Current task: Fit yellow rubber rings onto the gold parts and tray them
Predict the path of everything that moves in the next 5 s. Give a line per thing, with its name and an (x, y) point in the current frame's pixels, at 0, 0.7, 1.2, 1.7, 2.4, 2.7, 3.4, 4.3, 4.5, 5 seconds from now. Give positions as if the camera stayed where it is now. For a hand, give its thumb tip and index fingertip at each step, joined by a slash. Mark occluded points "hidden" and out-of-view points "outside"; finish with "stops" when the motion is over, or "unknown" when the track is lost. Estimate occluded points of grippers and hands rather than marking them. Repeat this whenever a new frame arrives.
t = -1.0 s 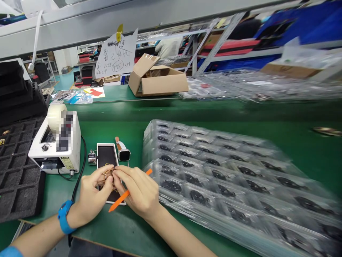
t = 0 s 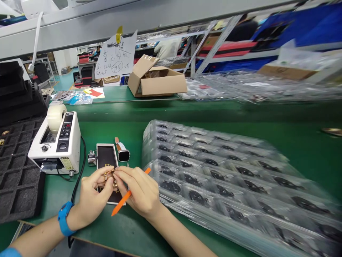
orange stick tool: (131, 191) (129, 191) (133, 186) (130, 189) (132, 178) (134, 176) (137, 180) (132, 181) stops
gold watch case: (110, 178) (107, 177) (107, 176) (105, 176) (107, 173) (108, 170) (110, 174) (110, 183) stops
left hand: (112, 178)/(115, 169) (111, 178)/(114, 168) (113, 172)/(107, 173) (117, 177)/(108, 177) (116, 173)/(110, 178) (109, 169)/(111, 174) (52, 174)/(58, 172) (108, 179)/(105, 190) stops
right hand: (117, 176)/(114, 175) (116, 175)/(112, 174) (117, 173)/(113, 176) (114, 176)/(118, 189) (115, 170)/(121, 187) (115, 167)/(118, 182) (114, 176)/(115, 183) (117, 180)/(118, 188) stops

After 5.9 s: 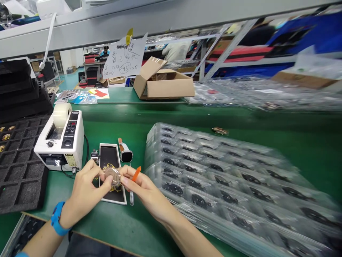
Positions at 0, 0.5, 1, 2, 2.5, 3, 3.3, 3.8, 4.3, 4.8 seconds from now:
orange stick tool: (135, 176) (137, 179) (135, 181) (133, 178) (113, 123) (159, 153) (150, 162) (159, 191) (160, 193) (129, 189)
gold watch case: (113, 177) (114, 181) (109, 191) (106, 189) (100, 127) stops
gold watch case: outside outside outside outside (11, 197) (47, 191) (110, 159) (107, 159) (108, 167) (115, 170)
left hand: (106, 175)/(102, 183) (114, 181)/(121, 178) (122, 195)/(124, 184) (54, 191)/(52, 174) unknown
right hand: (120, 175)/(120, 184) (121, 178)/(121, 186) (119, 186)/(119, 192) (114, 181)/(119, 190) (106, 125)/(105, 123) (147, 138)/(136, 155) (139, 155)/(126, 161) (138, 175)/(130, 174) (144, 180)/(130, 175) (122, 170)/(117, 170)

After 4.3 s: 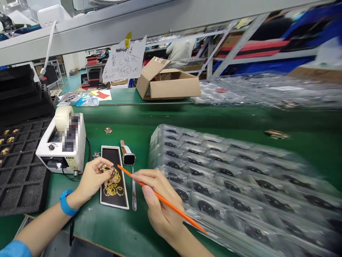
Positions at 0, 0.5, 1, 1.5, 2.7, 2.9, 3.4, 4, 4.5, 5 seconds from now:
orange stick tool: (161, 198) (130, 193) (134, 194) (132, 188) (319, 176) (296, 176) (212, 188) (146, 206) (149, 173) (148, 173)
gold watch case: (108, 171) (116, 174) (116, 172) (107, 159) (105, 165) (103, 164) (111, 177) (120, 179) (117, 170) (117, 171)
black watch dial: hidden hidden hidden hidden (290, 179) (285, 180) (206, 182) (121, 183) (118, 170) (118, 171)
left hand: (116, 171)/(112, 167) (120, 181)/(120, 165) (115, 177)/(120, 164) (108, 161)/(106, 152) (107, 164)/(106, 155) (106, 164)/(106, 155) (119, 173)/(123, 182) (124, 176)/(122, 190) (120, 177)/(120, 157) (122, 179)/(123, 162)
right hand: (145, 185)/(131, 179) (123, 174)/(118, 173) (122, 177)/(121, 184) (119, 177)/(120, 181) (309, 159)/(310, 184) (278, 172)/(294, 183) (184, 175)/(173, 173) (131, 193)/(116, 187) (123, 169)/(122, 173) (123, 170)/(123, 175)

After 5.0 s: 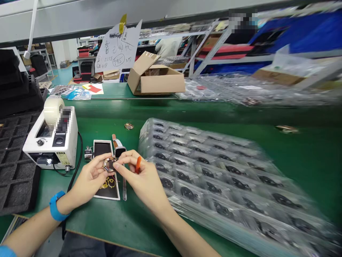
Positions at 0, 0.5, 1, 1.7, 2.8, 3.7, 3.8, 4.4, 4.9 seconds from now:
orange stick tool: (138, 165) (123, 171) (121, 169) (131, 185) (131, 186) (136, 179) (132, 179) (124, 181) (131, 175)
gold watch case: (110, 165) (106, 164) (106, 166) (106, 170) (104, 175) (104, 171) (104, 172) (101, 172) (103, 166)
left hand: (114, 172)/(114, 155) (111, 165)/(108, 159) (108, 168)/(111, 167) (116, 170)/(111, 164) (109, 175)/(115, 164) (110, 167)/(105, 166) (110, 170)/(106, 169) (107, 175)/(102, 174) (106, 165)/(108, 172)
right hand: (115, 163)/(114, 168) (111, 164)/(112, 168) (112, 164)/(112, 170) (115, 169)/(110, 168) (116, 172)/(109, 171) (118, 166)/(115, 164) (115, 168)/(110, 170) (110, 171)/(116, 183) (114, 163)/(118, 179)

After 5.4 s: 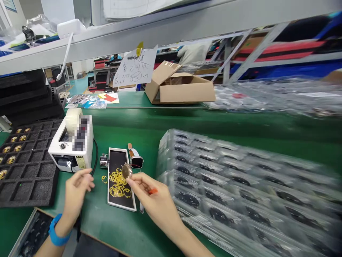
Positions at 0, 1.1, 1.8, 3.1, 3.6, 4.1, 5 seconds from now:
orange stick tool: (152, 191) (145, 182) (143, 182) (139, 165) (137, 126) (204, 172) (136, 201)
gold watch case: (127, 171) (123, 178) (122, 178) (117, 173) (144, 130) stops
gold watch case: (2, 174) (2, 174) (2, 174) (2, 174) (13, 157) (24, 139) (114, 162)
left hand: (90, 173)/(92, 169) (121, 176)/(116, 186) (119, 177)/(116, 187) (57, 168)/(55, 152) unknown
right hand: (126, 177)/(130, 187) (131, 178)/(129, 183) (129, 178)/(131, 186) (119, 169)/(126, 176) (128, 127)/(127, 127) (175, 153)/(157, 165) (126, 190)/(113, 184)

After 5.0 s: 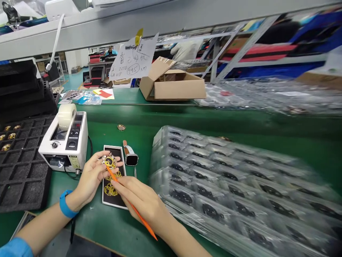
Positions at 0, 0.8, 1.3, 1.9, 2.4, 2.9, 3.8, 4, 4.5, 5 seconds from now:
orange stick tool: (131, 202) (145, 207) (132, 193) (129, 187) (312, 196) (235, 184) (148, 171) (145, 173) (134, 174) (131, 172)
gold watch case: (109, 162) (110, 173) (115, 179) (103, 158) (104, 160) (110, 164) (118, 171) (119, 171) (115, 168) (115, 168)
black watch dial: hidden hidden hidden hidden (282, 192) (205, 182) (118, 171) (118, 171) (115, 167) (115, 167)
left hand: (110, 163)/(111, 153) (121, 172)/(115, 168) (121, 183)/(125, 170) (108, 162)/(103, 152) (112, 164)/(105, 153) (115, 172)/(114, 155) (124, 183)/(126, 161) (125, 182)/(126, 162) (120, 169)/(118, 164) (118, 169)/(119, 169)
right hand: (121, 190)/(107, 185) (135, 183)/(123, 178) (126, 174)/(121, 176) (124, 190)/(119, 190) (295, 172)/(281, 182) unknown

